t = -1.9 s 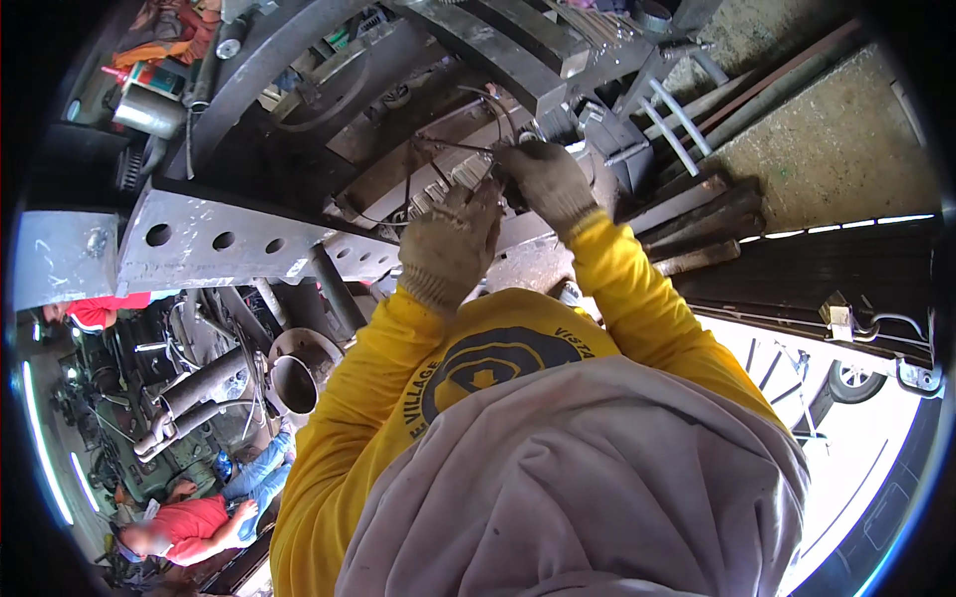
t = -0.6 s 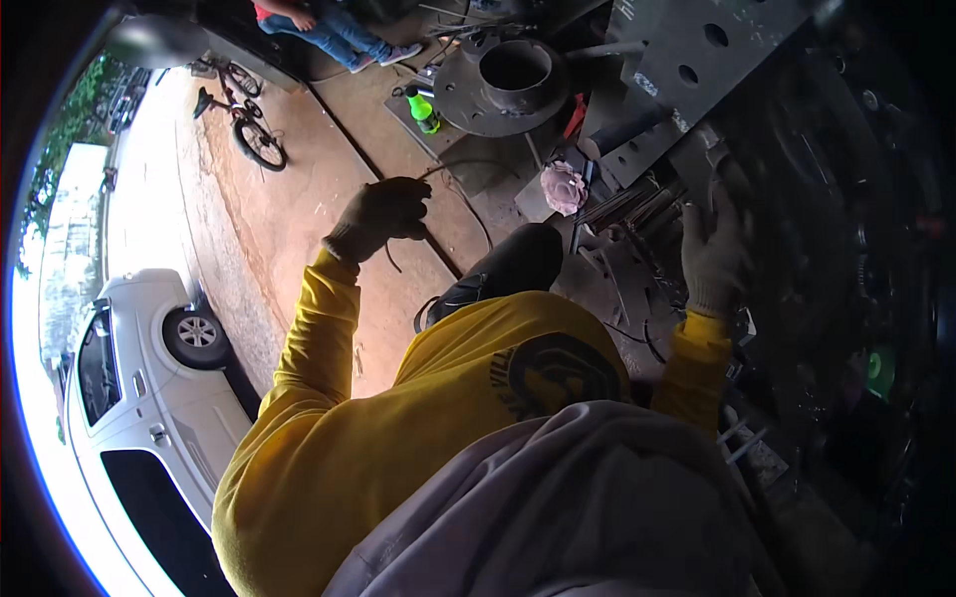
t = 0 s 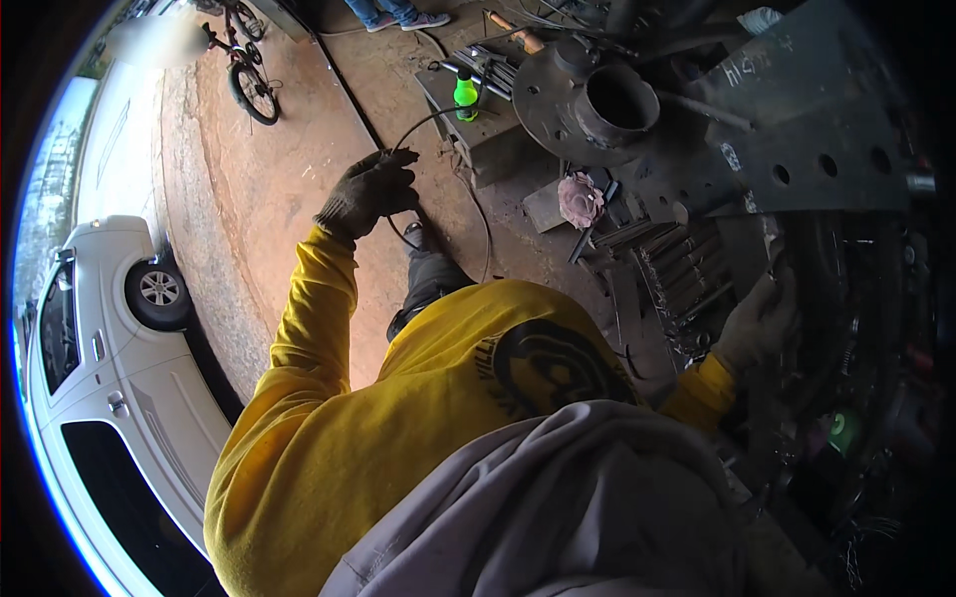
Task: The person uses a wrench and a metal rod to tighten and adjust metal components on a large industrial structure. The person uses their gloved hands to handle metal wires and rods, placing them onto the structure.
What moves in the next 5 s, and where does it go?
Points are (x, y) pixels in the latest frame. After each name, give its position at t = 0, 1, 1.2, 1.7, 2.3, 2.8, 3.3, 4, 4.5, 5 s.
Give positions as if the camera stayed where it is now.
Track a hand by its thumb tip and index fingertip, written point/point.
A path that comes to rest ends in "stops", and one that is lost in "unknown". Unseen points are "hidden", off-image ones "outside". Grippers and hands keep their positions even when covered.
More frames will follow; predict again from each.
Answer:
curved metal rod: (400, 140) (339, 126) (333, 125) (386, 50) outside outside outside outside outside outside
left hand: (396, 161)/(414, 154) (306, 227)/(308, 226) (313, 139)/(311, 140) (392, 20)/(390, 22) outside outside outside outside outside outside
right hand: (766, 270)/(781, 263) (600, 79)/(642, 84) (617, 92)/(659, 110) (512, 193)/(521, 233) (423, 67)/(415, 70) (442, 55)/(433, 60) (460, 3)/(459, 8) outside outside outside

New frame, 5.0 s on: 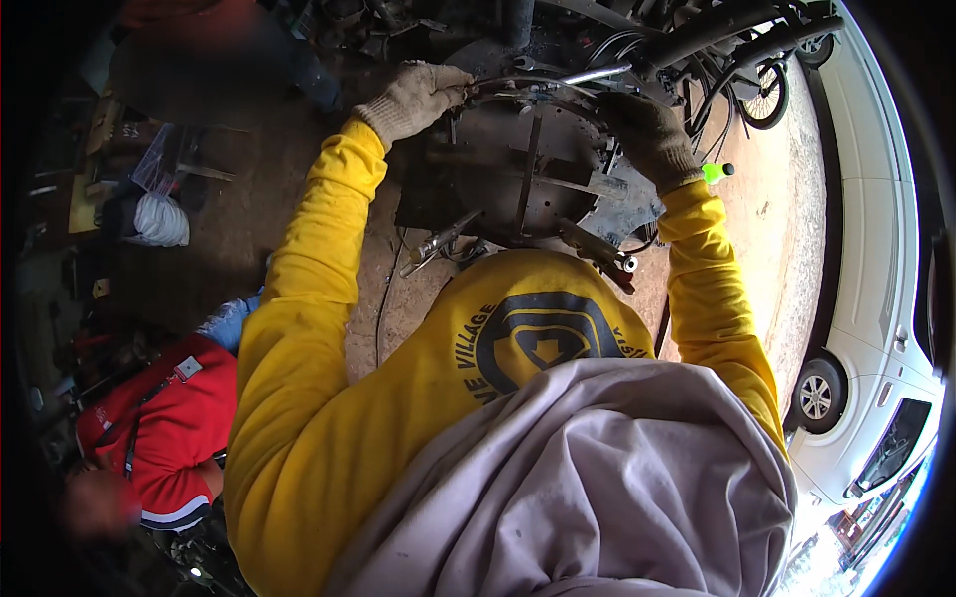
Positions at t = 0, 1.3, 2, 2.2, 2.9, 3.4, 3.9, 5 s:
curved metal rod: (530, 88) (535, 89) (537, 79) (537, 87) (538, 89) (559, 100) (557, 105) (561, 109)
left hand: (461, 96)/(471, 86) (470, 96)/(479, 81) (466, 92)/(472, 84) (469, 94)/(476, 83) (479, 96)/(488, 80) (551, 88)/(534, 92) (544, 104)/(535, 95) (528, 93)/(526, 85)
right hand: (608, 114)/(598, 100) (596, 108)/(586, 96) (592, 98)/(586, 90) (589, 107)/(585, 98) (593, 115)/(582, 100) (597, 120)/(585, 113) (597, 125)/(585, 113) (598, 138)/(592, 129)

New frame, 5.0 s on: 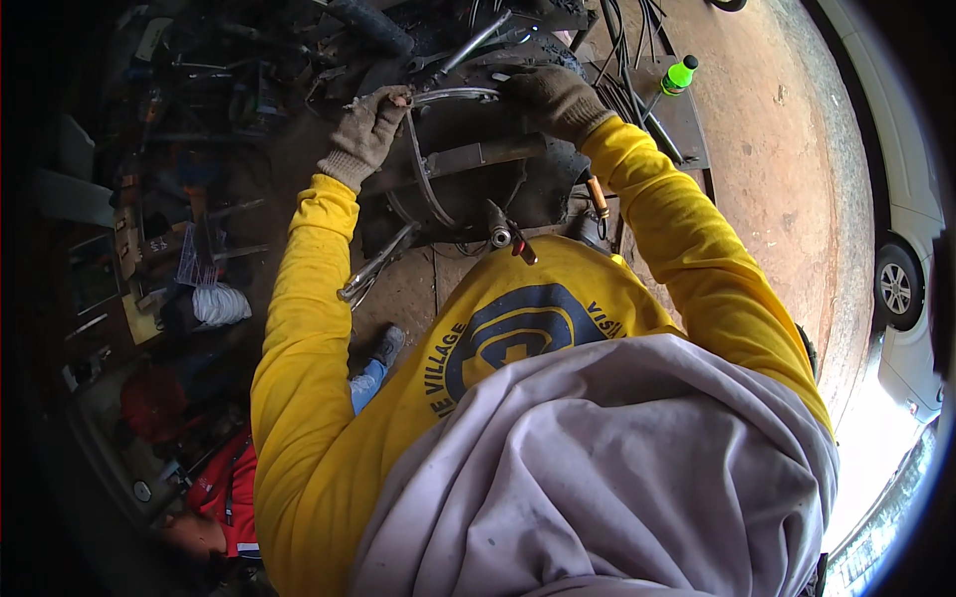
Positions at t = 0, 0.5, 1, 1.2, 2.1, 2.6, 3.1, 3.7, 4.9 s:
curved metal rod: (453, 94) (450, 89) (451, 86) (452, 78) (429, 94) (441, 89) (436, 89) (455, 82) (470, 90)
left hand: (404, 102)/(408, 92) (405, 96)/(412, 90) (434, 92)/(428, 81) (431, 86)/(427, 65) (380, 115)/(397, 110) (387, 115)/(404, 107) (383, 115)/(398, 111) (435, 92)/(439, 74) (420, 94)/(422, 90)
right hand: (508, 99)/(502, 93) (485, 87)/(472, 63) (470, 87)/(461, 91) (468, 73)/(468, 92) (459, 80)/(452, 83) (462, 82)/(454, 82) (462, 83)/(460, 91) (455, 78)/(454, 86) (538, 70)/(529, 64)

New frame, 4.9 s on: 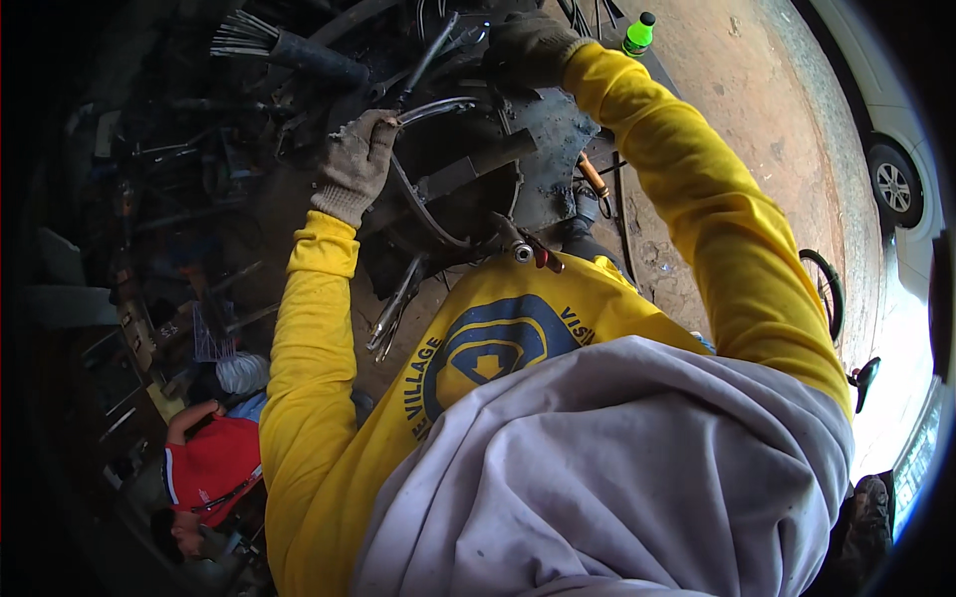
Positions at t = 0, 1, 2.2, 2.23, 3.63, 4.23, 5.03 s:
right hand: (501, 67)/(490, 63) (466, 75)/(471, 64) (512, 59)/(494, 48) (507, 60)/(488, 47) (488, 104)/(487, 98) (468, 99)/(456, 82) (454, 109)/(430, 82)

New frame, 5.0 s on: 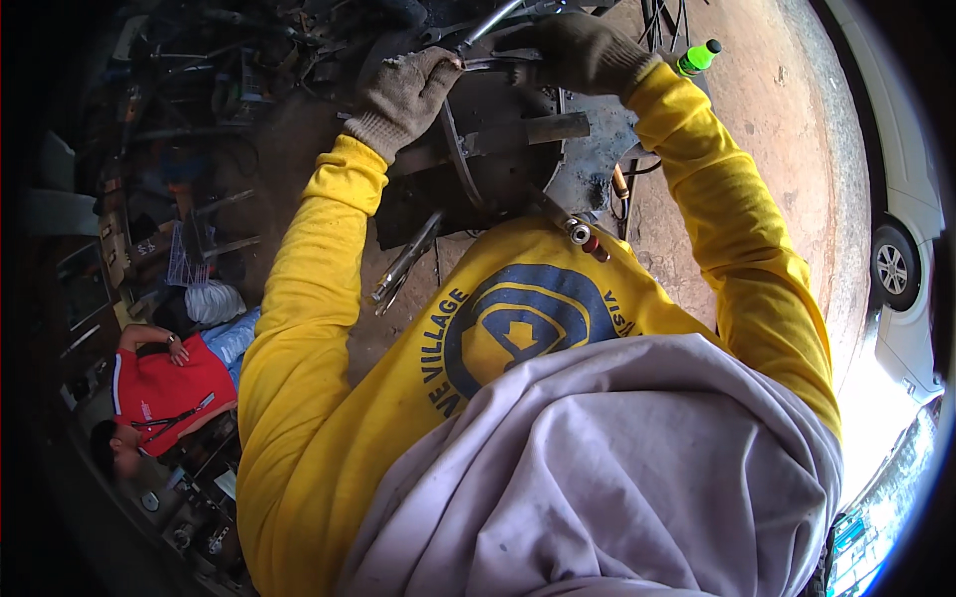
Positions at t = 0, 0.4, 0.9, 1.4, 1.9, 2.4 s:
curved metal rod: (488, 61) (446, 73) stops
left hand: (455, 68)/(454, 63) (389, 56)/(408, 36) (374, 116)/(377, 97) (382, 119)/(380, 97) (382, 118)/(376, 100) (385, 98)/(389, 80)
right hand: (517, 72)/(499, 38) (497, 75)/(483, 66) (490, 65)/(488, 66) (496, 62)/(483, 56) stops

